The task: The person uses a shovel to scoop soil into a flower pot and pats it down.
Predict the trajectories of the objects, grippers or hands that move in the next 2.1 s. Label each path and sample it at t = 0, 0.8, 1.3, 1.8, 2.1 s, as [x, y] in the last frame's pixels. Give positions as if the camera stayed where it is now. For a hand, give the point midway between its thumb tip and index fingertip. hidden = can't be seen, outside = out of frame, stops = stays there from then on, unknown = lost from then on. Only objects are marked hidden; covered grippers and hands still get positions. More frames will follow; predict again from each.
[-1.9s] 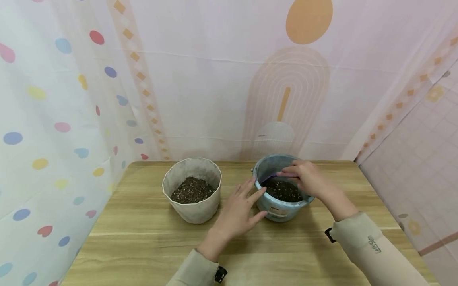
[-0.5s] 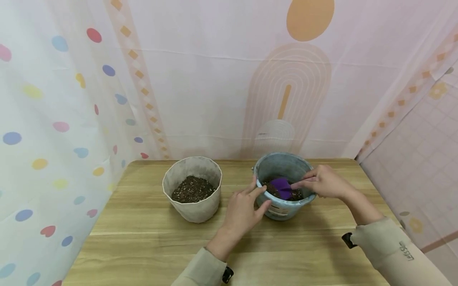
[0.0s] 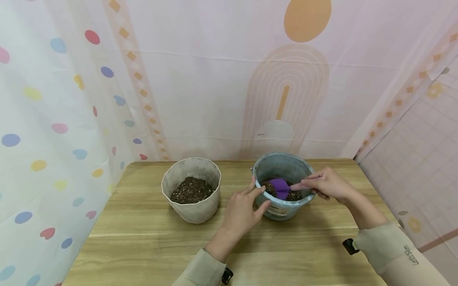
small purple shovel with pink handle: [289, 188] [293, 183] [298, 176] [273, 168] [245, 168]
left hand: [257, 192] [256, 195] [252, 197] [238, 197] [224, 200]
right hand: [286, 184] [294, 183] [298, 176] [278, 168] [246, 165]

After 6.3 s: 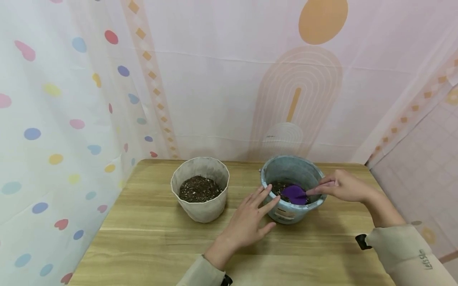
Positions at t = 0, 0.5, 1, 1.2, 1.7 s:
small purple shovel with pink handle: [305, 193] [302, 192] [305, 186] [307, 183] [309, 179]
right hand: [300, 190] [303, 189] [306, 184] [309, 183] [313, 180]

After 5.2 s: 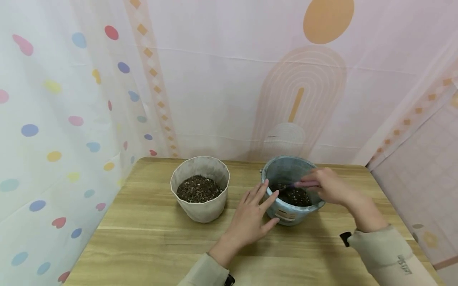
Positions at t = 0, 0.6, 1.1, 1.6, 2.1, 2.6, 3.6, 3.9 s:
small purple shovel with pink handle: [293, 185] [307, 185] [306, 193] [302, 195] [301, 195] [304, 190] [304, 181] [292, 178]
left hand: [268, 203] [268, 202] [268, 203] [268, 203] [267, 203] [267, 204] [251, 203] [217, 201]
right hand: [292, 184] [303, 187] [300, 191] [297, 191] [299, 190] [305, 189] [308, 181] [303, 180]

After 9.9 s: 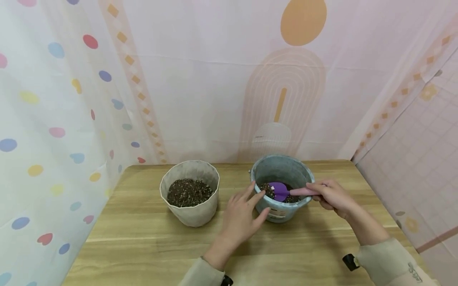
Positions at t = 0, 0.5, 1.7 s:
small purple shovel with pink handle: [289, 192] [291, 186] [277, 171]
left hand: [256, 199] [257, 197] [247, 200]
right hand: [288, 187] [293, 183] [284, 170]

